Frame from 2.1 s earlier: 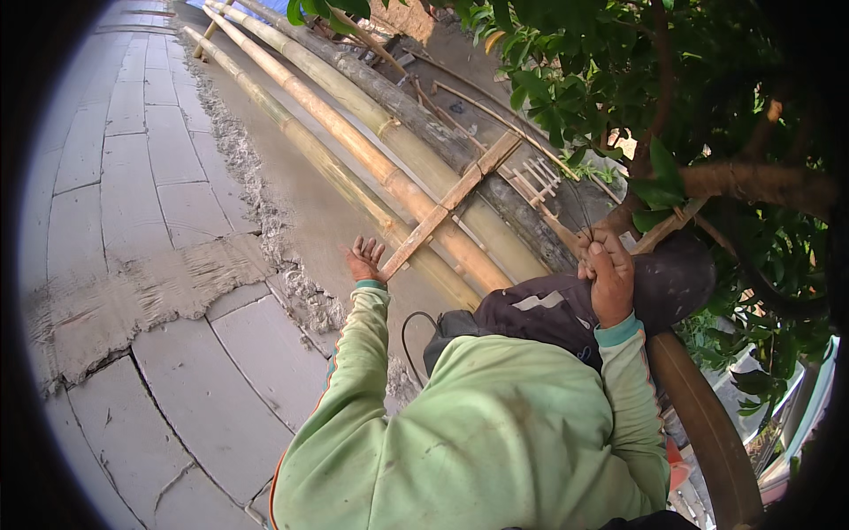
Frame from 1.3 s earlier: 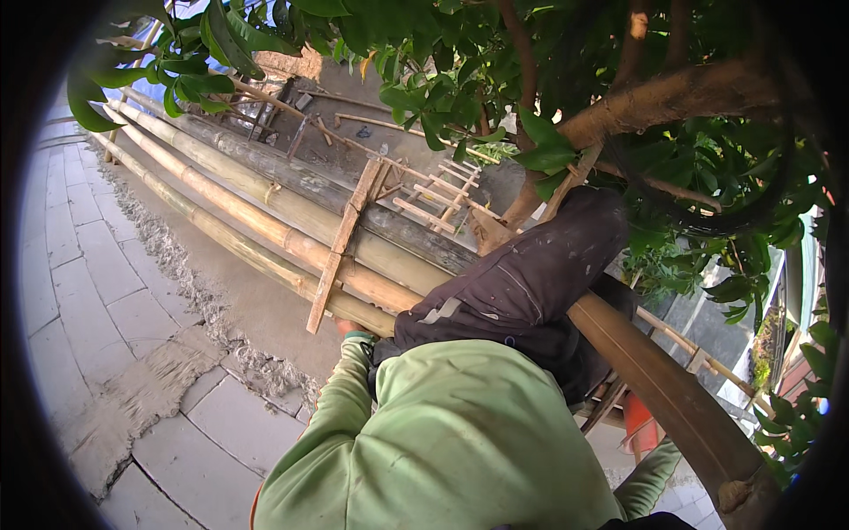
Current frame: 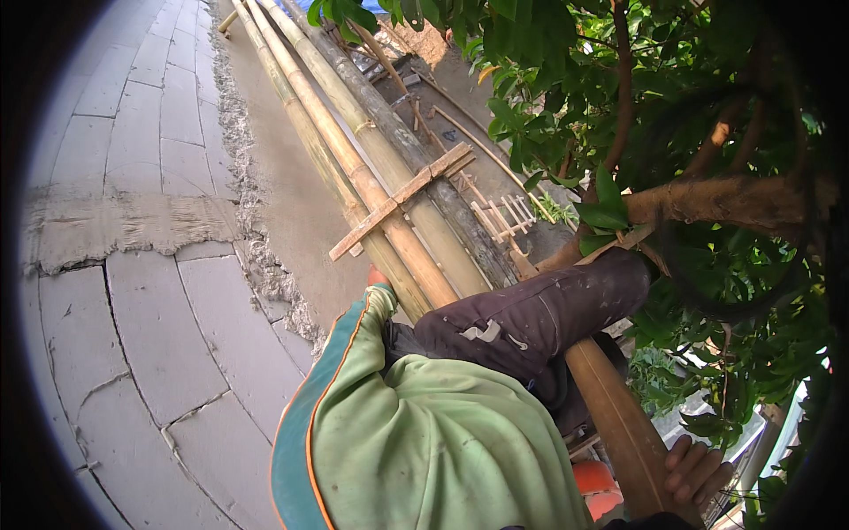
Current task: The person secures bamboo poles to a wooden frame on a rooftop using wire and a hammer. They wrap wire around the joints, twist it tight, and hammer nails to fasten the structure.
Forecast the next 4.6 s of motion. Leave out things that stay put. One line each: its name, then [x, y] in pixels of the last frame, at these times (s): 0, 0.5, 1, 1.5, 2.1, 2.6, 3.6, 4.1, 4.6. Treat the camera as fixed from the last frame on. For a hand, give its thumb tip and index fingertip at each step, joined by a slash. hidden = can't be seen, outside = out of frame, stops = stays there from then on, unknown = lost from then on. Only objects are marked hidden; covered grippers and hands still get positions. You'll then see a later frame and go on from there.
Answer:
thin tie wire: hidden hidden hidden hidden hidden hidden hidden [384, 151] [391, 205]
left hand: [379, 256]/[390, 256] [397, 239]/[408, 242] [574, 236]/[569, 246] [532, 213]/[524, 226] [422, 221]/[419, 238] [416, 252]/[360, 256] [394, 259]/[389, 250] [367, 264]/[377, 262] [376, 229]/[353, 198]
right hand: [710, 486]/[691, 498] [711, 474]/[688, 487] [689, 479]/[691, 461] [499, 452]/[500, 451] [561, 375]/[559, 370] [581, 320]/[578, 322] [542, 454]/[546, 449] [426, 156]/[430, 161] [410, 209]/[411, 207]

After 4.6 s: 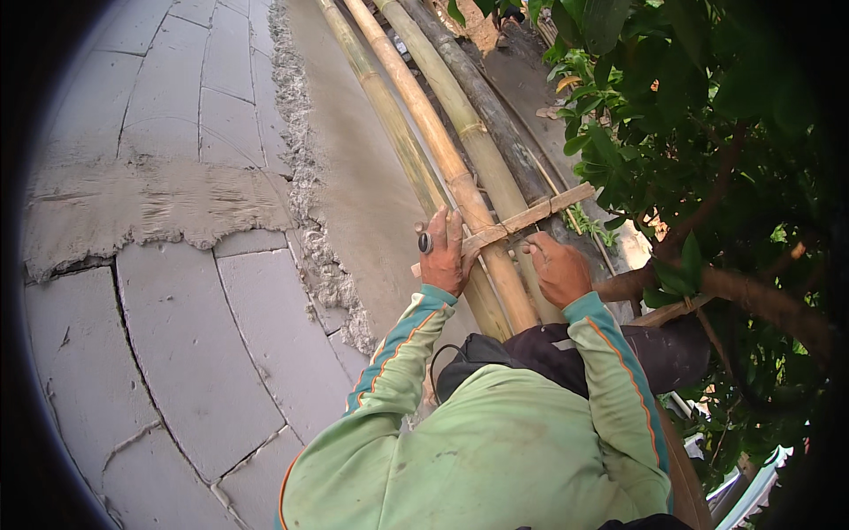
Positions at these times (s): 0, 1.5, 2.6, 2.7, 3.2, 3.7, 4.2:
thin tie wire: [511, 238] [515, 254] [538, 238] [540, 239] [537, 233] stops
left hand: [472, 251]/[459, 215] [517, 255]/[515, 250] [541, 218]/[537, 206] [542, 225]/[540, 213] [533, 229]/[534, 223] [521, 223]/[528, 216] [523, 223]/[517, 209]
right hand: [533, 250]/[531, 245] [527, 251]/[520, 253] [539, 267]/[535, 267] [540, 266]/[537, 265] [539, 265]/[532, 261] [537, 265]/[531, 263] [558, 255]/[549, 253]

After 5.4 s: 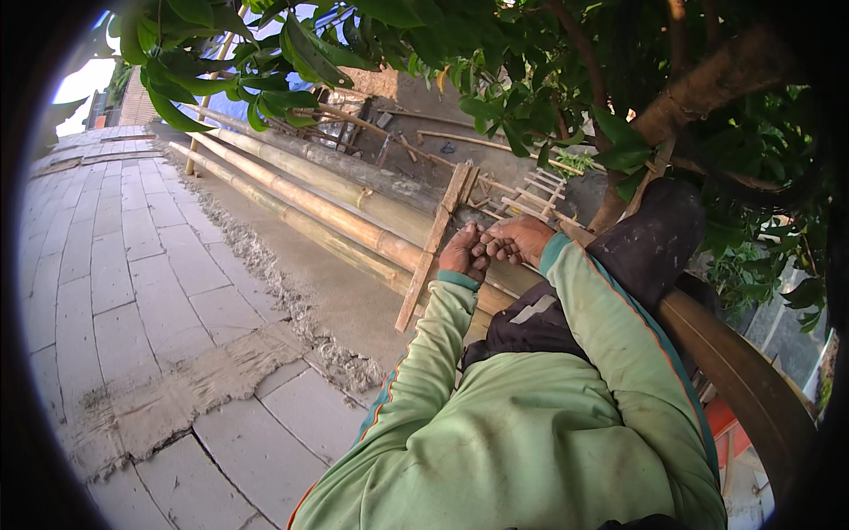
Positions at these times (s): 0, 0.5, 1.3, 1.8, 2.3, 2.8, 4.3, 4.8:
thin tie wire: [480, 238] [478, 241] [459, 237] [465, 238] [473, 229] stops
metal pincers: hidden hidden hidden [644, 357] [491, 215] [495, 227] [498, 232] [500, 221]
left hand: [467, 224]/[475, 225] [464, 235]/[465, 225] [462, 246]/[461, 232] [466, 250]/[466, 237] [482, 239]/[477, 226] [486, 242]/[479, 228] [486, 241]/[476, 230] [482, 248]/[476, 236]
right hand: [493, 229]/[488, 239] [491, 270]/[500, 271] [672, 406]/[681, 400] [633, 389]/[639, 383] [523, 227]/[525, 218] [518, 236]/[521, 226] [511, 246]/[529, 236] [521, 240]/[543, 244]

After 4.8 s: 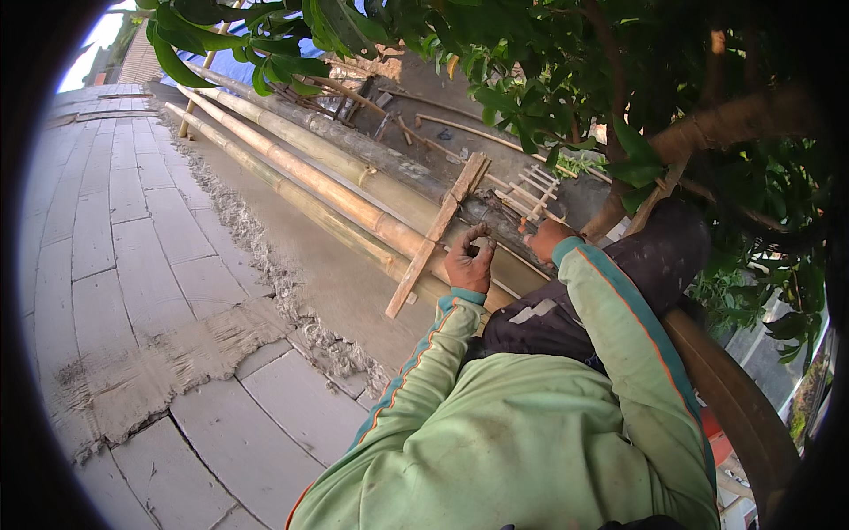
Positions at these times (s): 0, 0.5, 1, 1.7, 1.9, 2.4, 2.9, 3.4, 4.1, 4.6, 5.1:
thin tie wire: [479, 228] [431, 197] [469, 209] [378, 253] [396, 260] [397, 265] [387, 263] [451, 213] [600, 191] [631, 288] [610, 219]
metal pincers: [505, 216] [517, 187] [542, 172] [500, 224] [485, 221] [486, 233] [492, 204] [638, 402] hidden hidden hidden
left hand: [487, 241]/[483, 228] [427, 178]/[422, 181] [489, 223]/[487, 217] [389, 254]/[389, 255] [403, 265]/[405, 268] [407, 267]/[404, 270] [395, 262]/[396, 265] [456, 217]/[456, 222] [598, 201]/[594, 209] [628, 218]/[625, 223] [582, 181]/[592, 190]
right hand: [524, 238]/[545, 244] [526, 219]/[541, 229] [541, 208]/[540, 210] [515, 255]/[521, 246] [507, 247]/[514, 241] [507, 256]/[513, 242] [515, 249]/[521, 231] [629, 406]/[637, 392] [643, 397]/[649, 402] [646, 346]/[652, 330] [628, 243]/[618, 238]

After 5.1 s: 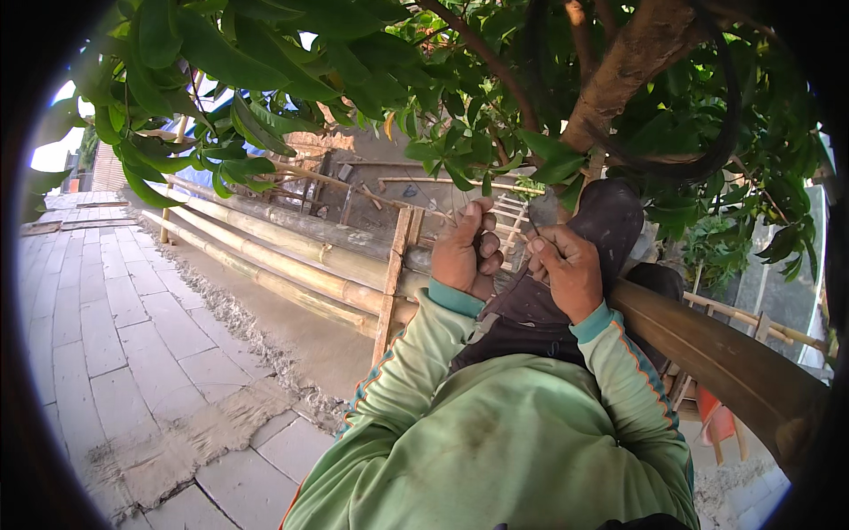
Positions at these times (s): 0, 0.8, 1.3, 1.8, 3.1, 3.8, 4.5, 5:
thin tie wire: [511, 228] [492, 247] [494, 239] [515, 237] [528, 235] [497, 227] [541, 245] [538, 242]
left hand: [471, 206]/[485, 210] [397, 191]/[421, 202] [416, 200]/[432, 198] [501, 229]/[498, 206] [490, 224]/[493, 222] [429, 200]/[424, 186] [529, 257]/[517, 216] [518, 231]/[515, 214]
right hand: [537, 242]/[529, 241] [493, 287]/[510, 248] [518, 246]/[523, 244] [527, 243]/[529, 250] [562, 237]/[556, 249] [544, 257]/[538, 263] [552, 238]/[545, 249] [568, 235]/[543, 248]

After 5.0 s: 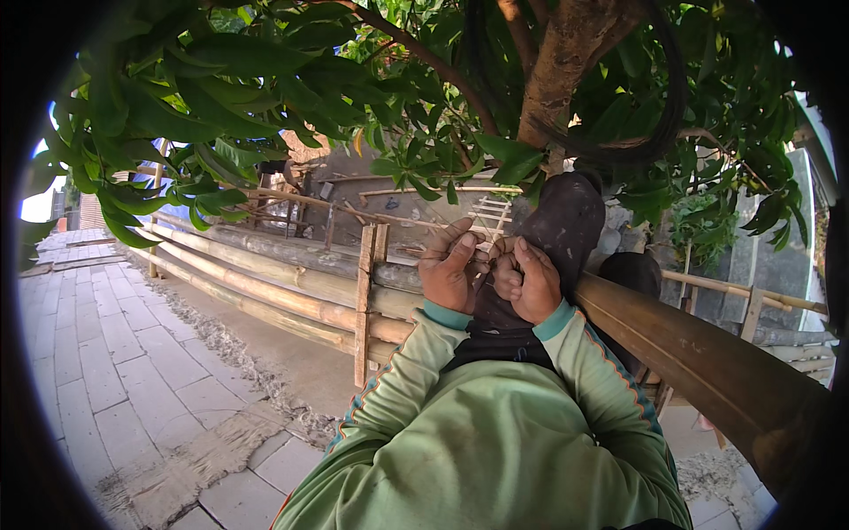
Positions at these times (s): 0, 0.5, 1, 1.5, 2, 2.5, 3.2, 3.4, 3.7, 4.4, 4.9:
thin tie wire: [491, 248] [499, 256] [478, 274] [473, 287] [474, 282] [468, 287] [465, 294] [463, 294] [460, 295] [457, 281] [436, 269]
left hand: [469, 239]/[467, 222] [484, 284]/[497, 274] [436, 283]/[455, 264] [439, 308]/[436, 284] [452, 297]/[444, 286] [430, 297]/[436, 294] [436, 323]/[427, 295] [424, 320]/[421, 296] [409, 325]/[417, 307] [407, 326]/[396, 308] [370, 296]/[376, 293]
right hand: [522, 237]/[497, 253] [521, 227]/[491, 223] [529, 215]/[508, 231] [518, 220]/[500, 232] [496, 229]/[483, 234] [505, 223]/[489, 228] [519, 218]/[507, 224] [522, 215]/[510, 221] [527, 214]/[515, 221] [523, 216]/[511, 221] [509, 220]/[499, 231]

